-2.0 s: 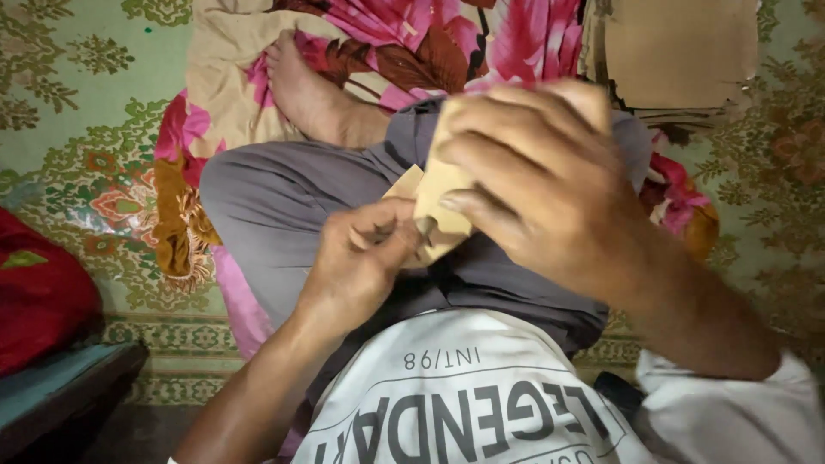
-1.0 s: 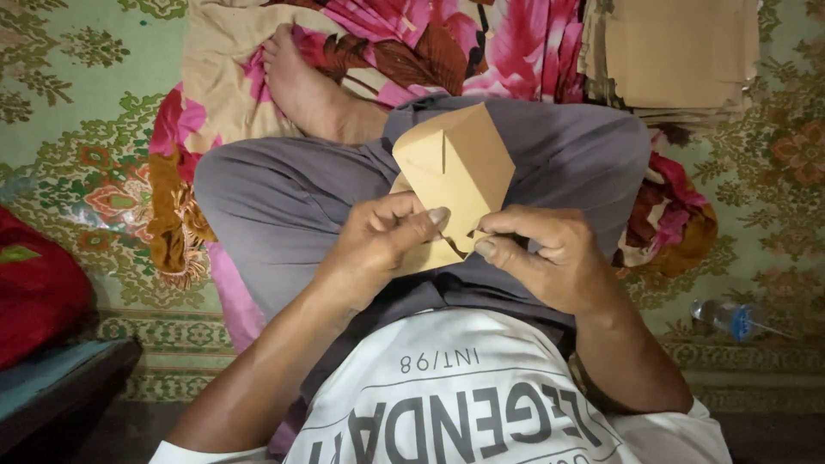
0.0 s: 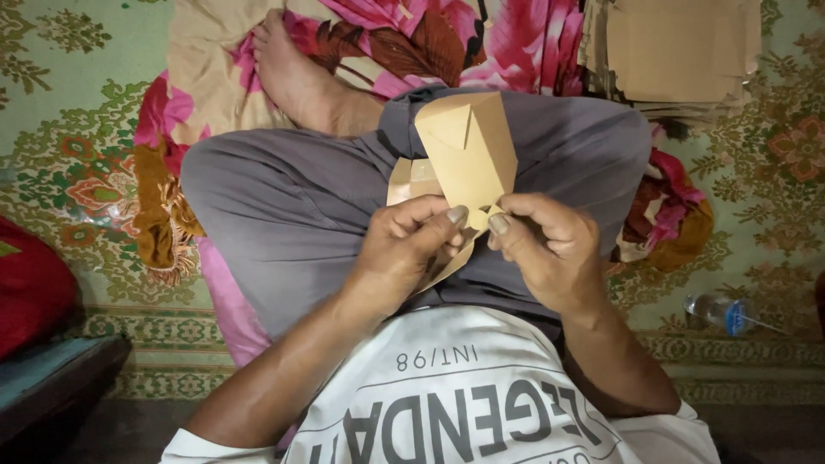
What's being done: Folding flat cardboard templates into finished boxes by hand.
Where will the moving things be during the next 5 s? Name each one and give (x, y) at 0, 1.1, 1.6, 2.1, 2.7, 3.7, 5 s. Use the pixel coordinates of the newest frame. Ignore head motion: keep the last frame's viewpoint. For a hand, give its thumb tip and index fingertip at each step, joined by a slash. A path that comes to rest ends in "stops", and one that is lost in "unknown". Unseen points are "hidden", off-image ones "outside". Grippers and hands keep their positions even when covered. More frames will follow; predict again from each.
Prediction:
brown cardboard box: (462, 178) (466, 179) (465, 178) (486, 205) (476, 188) (476, 177) (513, 142)
left hand: (460, 210)/(467, 222) (453, 215)/(456, 212) (448, 223)/(448, 227) (483, 247)/(477, 249) (476, 222)/(469, 247) (473, 206)/(471, 237) (508, 182)/(510, 176)
right hand: (494, 219)/(497, 212) (490, 234)/(494, 222) (484, 244)/(485, 238) (536, 264)/(524, 259) (526, 237)/(518, 224) (514, 231)/(513, 213) (527, 214)/(524, 209)

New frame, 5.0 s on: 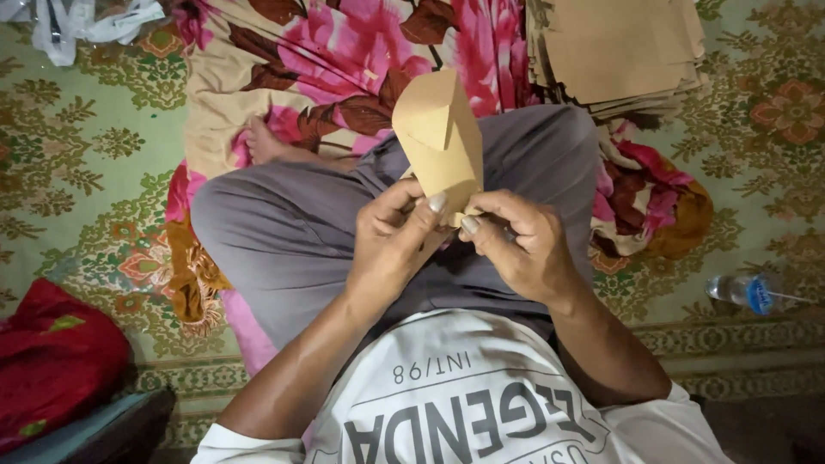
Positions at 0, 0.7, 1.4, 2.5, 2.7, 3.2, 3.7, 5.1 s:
brown cardboard box: (440, 161) (439, 154) (424, 149) (418, 155) stops
left hand: (441, 194)/(445, 190) (444, 190)/(451, 199) (426, 181)/(430, 184) (416, 187)/(417, 178) (409, 179)/(416, 179) (414, 178)/(422, 186) (417, 187)/(425, 200) (412, 187)/(422, 193)
right hand: (465, 219)/(464, 215) (474, 202)/(476, 195) (463, 185)/(468, 164) (455, 180)/(464, 170) (452, 181)/(461, 172) (456, 181)/(466, 171) (456, 182)/(466, 169) (449, 188)/(464, 158)

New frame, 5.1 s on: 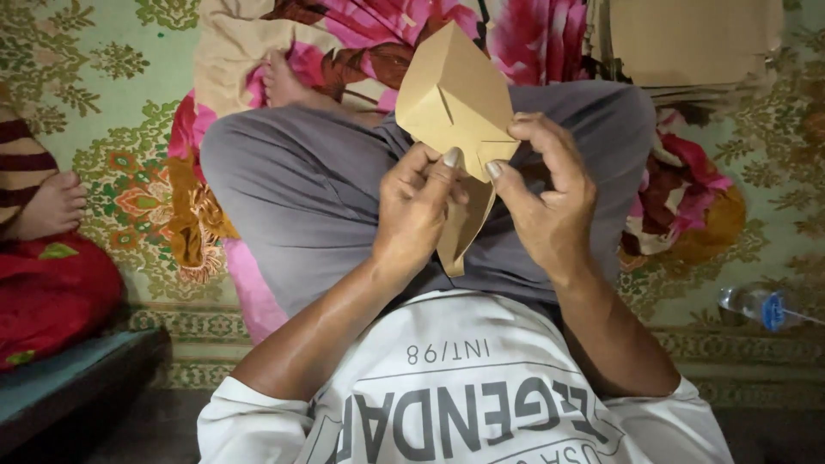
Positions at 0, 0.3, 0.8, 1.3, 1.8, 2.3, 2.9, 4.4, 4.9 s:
brown cardboard box: (458, 121) (456, 123) (440, 117) (452, 167) (468, 167) (569, 178) (544, 187) (502, 143) (505, 137)
left hand: (450, 154)/(459, 162) (460, 159)/(464, 163) (455, 163)/(454, 165) (432, 189)/(441, 197) (500, 225)/(495, 229) (553, 280)/(540, 280) (506, 264)/(505, 274) (409, 130)/(422, 122) (393, 131)/(409, 162)
right hand: (494, 161)/(517, 128) (498, 161)/(515, 132) (548, 136)/(535, 114) (576, 112)/(522, 109) (587, 126)/(541, 105) (718, 76)/(628, 63) (652, 122)/(629, 90) (571, 119)/(577, 113) (585, 109)/(587, 108)

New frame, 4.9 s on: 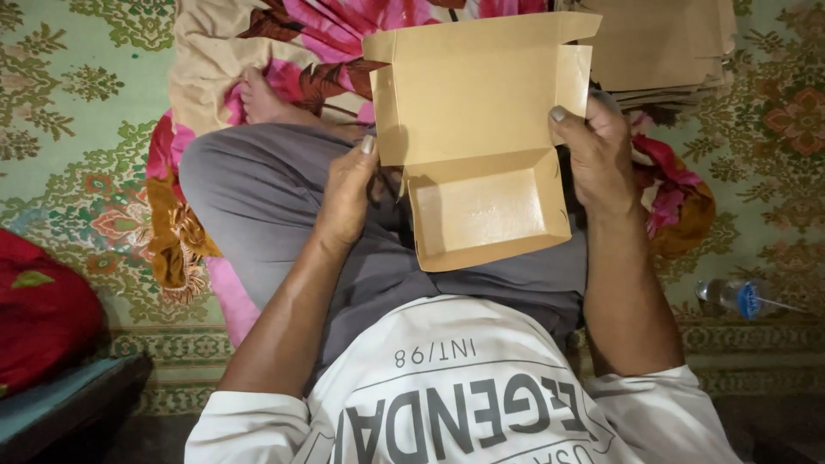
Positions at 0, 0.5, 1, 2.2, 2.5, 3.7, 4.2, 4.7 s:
brown cardboard box: (480, 142) (495, 119) (486, 121) (485, 137) (485, 136) (484, 141) (493, 158) (488, 155)
left hand: (370, 140)/(388, 170) (426, 177)/(418, 145) (411, 171)/(415, 135) (416, 172)/(427, 164) (410, 169)/(418, 164) (385, 155)/(389, 196) (405, 209)/(425, 185) (458, 220)/(457, 202)
right hand: (555, 112)/(557, 111) (572, 101)/(573, 88) (566, 103)/(569, 87) (434, 134)/(407, 123) (434, 130)/(404, 118) (398, 256)/(413, 226) (536, 249)/(507, 239) (572, 185)/(557, 194)

